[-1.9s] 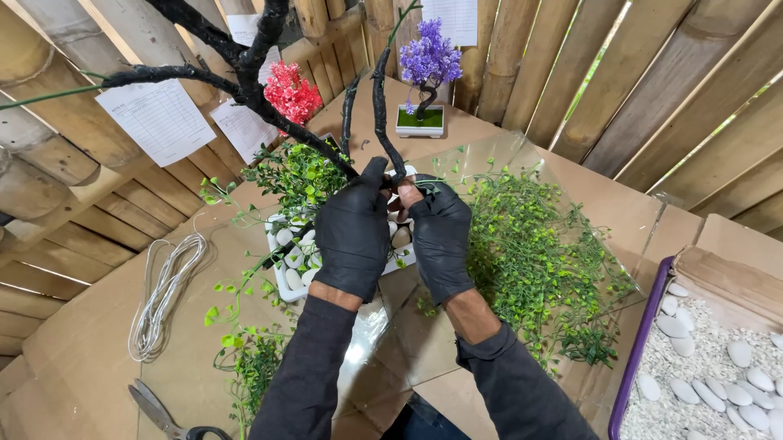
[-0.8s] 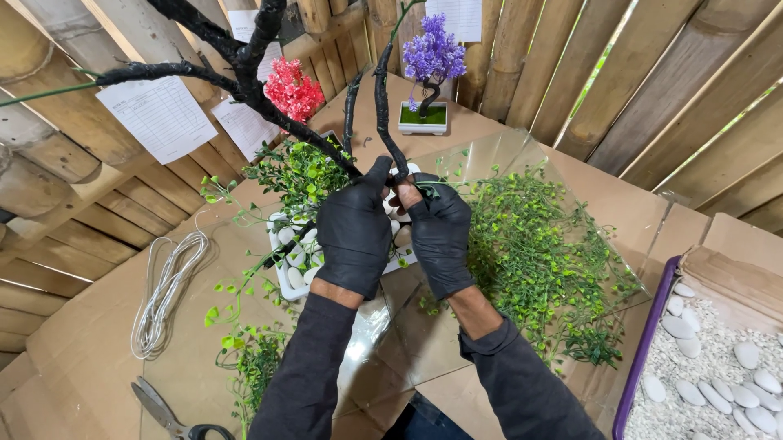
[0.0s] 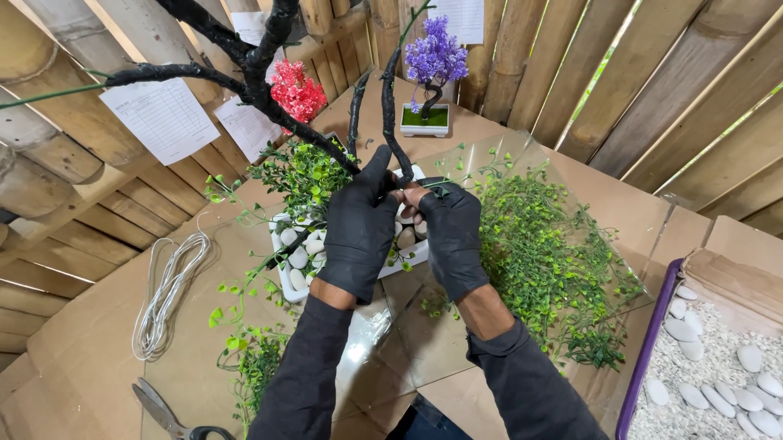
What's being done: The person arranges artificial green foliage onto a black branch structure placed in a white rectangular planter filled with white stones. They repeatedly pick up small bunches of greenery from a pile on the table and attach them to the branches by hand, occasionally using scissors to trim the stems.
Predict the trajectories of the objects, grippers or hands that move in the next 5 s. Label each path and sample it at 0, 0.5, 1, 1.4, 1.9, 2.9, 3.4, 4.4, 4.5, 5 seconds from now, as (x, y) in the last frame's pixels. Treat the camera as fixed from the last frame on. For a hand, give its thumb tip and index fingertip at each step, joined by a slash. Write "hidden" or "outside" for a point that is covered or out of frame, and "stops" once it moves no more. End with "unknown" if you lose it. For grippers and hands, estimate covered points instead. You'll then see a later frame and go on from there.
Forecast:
green leafy sprig: (458, 174) (458, 162) (459, 187) (447, 198) stops
green sprig with round lime leaves: hidden hidden hidden hidden hidden (492, 256) (479, 251) (467, 233) (476, 226) (529, 233)
left hand: (400, 189)/(386, 145) (402, 193)/(387, 147) (407, 193)/(404, 156) (402, 189)/(396, 161) (413, 228)/(405, 186) (452, 275)/(440, 234) (464, 246)/(460, 237) (424, 235)/(422, 238) (408, 231)/(407, 240) (441, 237)/(456, 275)
right hand: (410, 183)/(405, 193) (411, 186)/(411, 180) (414, 186)/(409, 185) (470, 181)/(437, 189) (482, 222)/(483, 214) (498, 234)/(496, 218) (493, 242)/(490, 218) (476, 251)/(472, 239) (483, 250)/(479, 253) (481, 269)/(475, 230)

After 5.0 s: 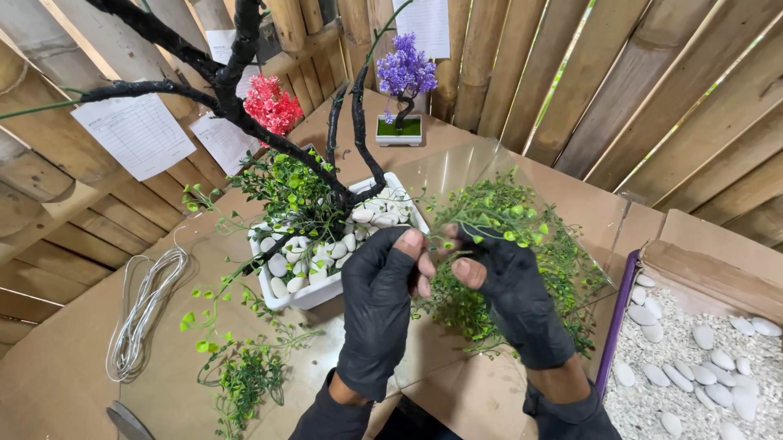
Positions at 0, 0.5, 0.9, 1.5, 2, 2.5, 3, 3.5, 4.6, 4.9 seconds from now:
green sprig with round lime leaves: (495, 227) (489, 219) (484, 206) (490, 180) (466, 139) (459, 138) (457, 134) (456, 133) (458, 138) (464, 151)
left hand: (414, 234)/(430, 269) (412, 228)/(438, 226) (407, 220)/(426, 221) (388, 200)/(391, 190) (374, 177)/(346, 146) (375, 177)/(351, 147) (376, 181)/(353, 149) (382, 170)/(355, 147) (378, 176)/(376, 159) (379, 174)/(376, 159)
right hand: (455, 265)/(448, 230) (419, 248)/(418, 244) (418, 245)/(418, 236) (422, 187)/(428, 190) (404, 150)/(400, 164) (394, 148)/(395, 169) (392, 150)/(395, 173) (393, 152)/(397, 172) (392, 162)/(392, 166) (395, 166)/(398, 165)

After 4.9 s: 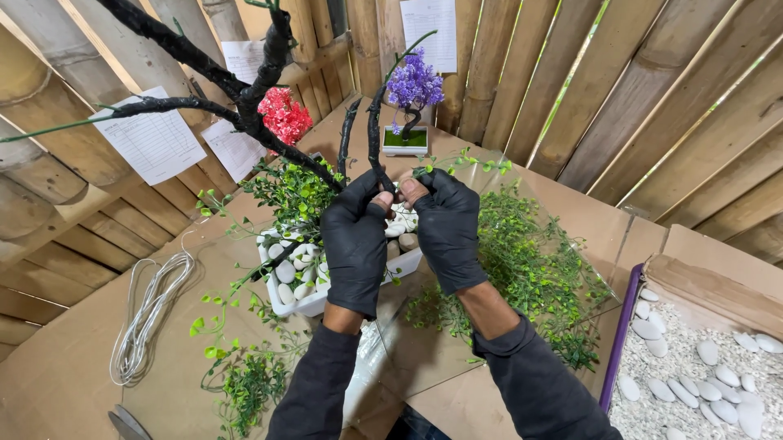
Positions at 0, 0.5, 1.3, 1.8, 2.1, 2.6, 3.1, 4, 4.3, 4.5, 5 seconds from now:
green sprig with round lime leaves: (472, 164) (468, 191) (467, 201) (463, 196) (461, 185) (462, 174) stops
left hand: (388, 185)/(385, 170) (387, 189)/(381, 171) (386, 190)/(381, 171) (386, 192)/(380, 173) (387, 191)/(377, 171) (379, 224)/(362, 191) (343, 385)/(347, 360) (333, 401)/(332, 382) (336, 401)/(335, 382) (347, 391)/(347, 372) (360, 387)/(363, 370)
right hand: (405, 177)/(406, 176) (399, 184)/(424, 171) (394, 195)/(415, 191) (385, 188)/(407, 176) (386, 193)/(399, 179) (431, 217)/(433, 203) (513, 299)/(511, 286) (506, 339)/(508, 327) (504, 340)/(507, 329) (502, 342)/(506, 330) (471, 279)/(490, 247)

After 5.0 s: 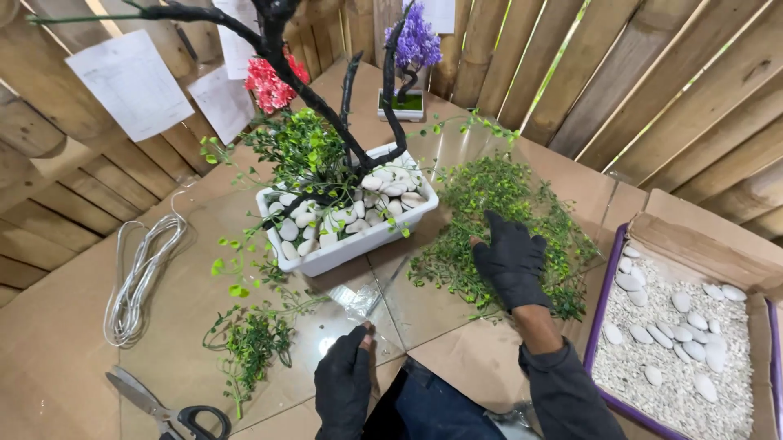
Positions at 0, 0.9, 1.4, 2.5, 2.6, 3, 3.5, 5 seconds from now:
green leafy sprig: hidden (493, 226) (482, 249) (486, 275) (480, 286) (490, 302) (505, 246) (478, 235)
left hand: (365, 342)/(367, 328) (418, 322)/(398, 285) (459, 245)/(441, 209) (437, 285)/(419, 244) (448, 284)/(436, 243) (439, 293)/(440, 273) (454, 271)/(459, 265) (451, 245)/(460, 273)
right hand: (469, 240)/(488, 210) (512, 214)/(508, 207) (499, 244)/(498, 236) (506, 251)/(500, 250) (495, 268)/(482, 262) (496, 285)/(483, 280) (475, 289)/(462, 249) (459, 241)/(453, 266)

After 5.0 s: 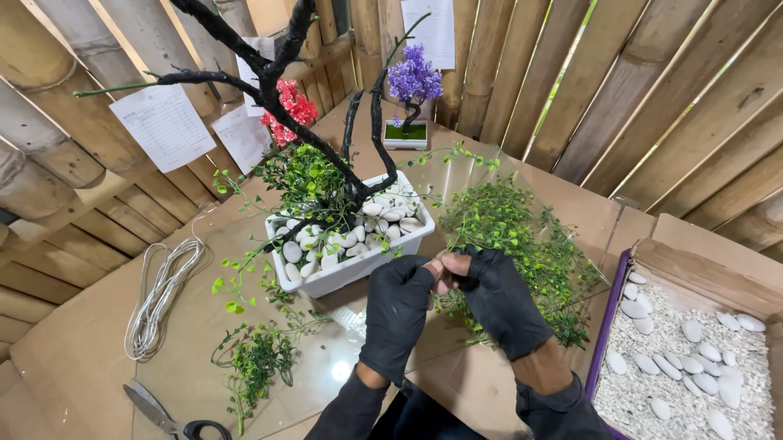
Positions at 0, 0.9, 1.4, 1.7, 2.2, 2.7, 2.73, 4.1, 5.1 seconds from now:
green leafy sprig: (462, 251) (385, 148) (380, 145) (380, 146) (380, 145) (380, 143) (380, 143) (385, 137) (386, 138)
left hand: (435, 260)/(445, 287) (366, 187)/(360, 180) (366, 187)/(367, 179) (366, 187)/(369, 182) (363, 188)/(364, 180) (362, 187)/(362, 180) (362, 187)/(362, 180) (359, 185)/(361, 179) (359, 185)/(373, 189)
right hand: (446, 257)/(441, 281) (374, 162)/(377, 166) (373, 168)/(376, 173) (373, 171)/(375, 176) (373, 165)/(373, 170) (369, 167)/(372, 175) (370, 167)/(372, 175) (371, 170)/(373, 174) (373, 175)/(372, 176)

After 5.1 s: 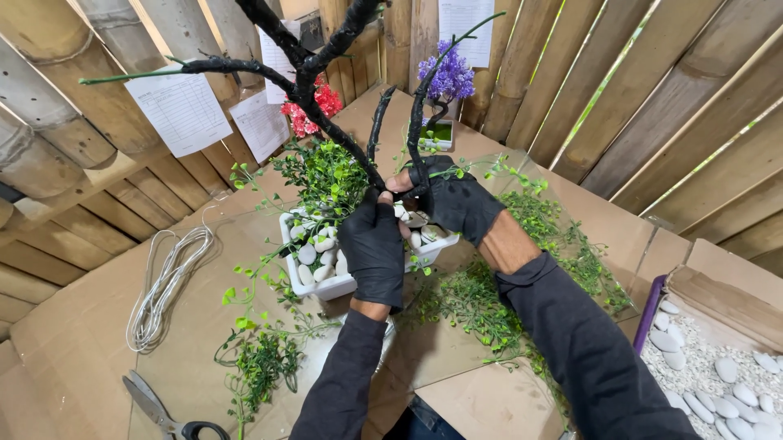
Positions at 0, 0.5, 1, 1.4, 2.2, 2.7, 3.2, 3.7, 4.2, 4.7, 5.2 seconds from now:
green leafy sprig: hidden hidden hidden hidden hidden (521, 289) (494, 312) (451, 319) (443, 336) (453, 355) (492, 310)
left hand: (382, 194)/(396, 199) (386, 286)/(389, 255) (319, 387)/(324, 359) (339, 400)/(344, 378) (343, 396)/(358, 388) (370, 383)/(370, 360) (478, 333)/(464, 297) (446, 340)/(439, 320) (436, 354)/(423, 304) (427, 366)/(422, 301) (426, 353)/(437, 346)
right hand: (396, 182)/(394, 182) (424, 163)/(403, 153) (480, 203)/(466, 198) (517, 262)/(507, 249) (520, 272)/(521, 259) (543, 267)/(541, 254) (539, 284)/(538, 273) (565, 271)/(566, 264) (504, 305)/(518, 279) (478, 329)/(453, 298) (436, 335)/(432, 320)

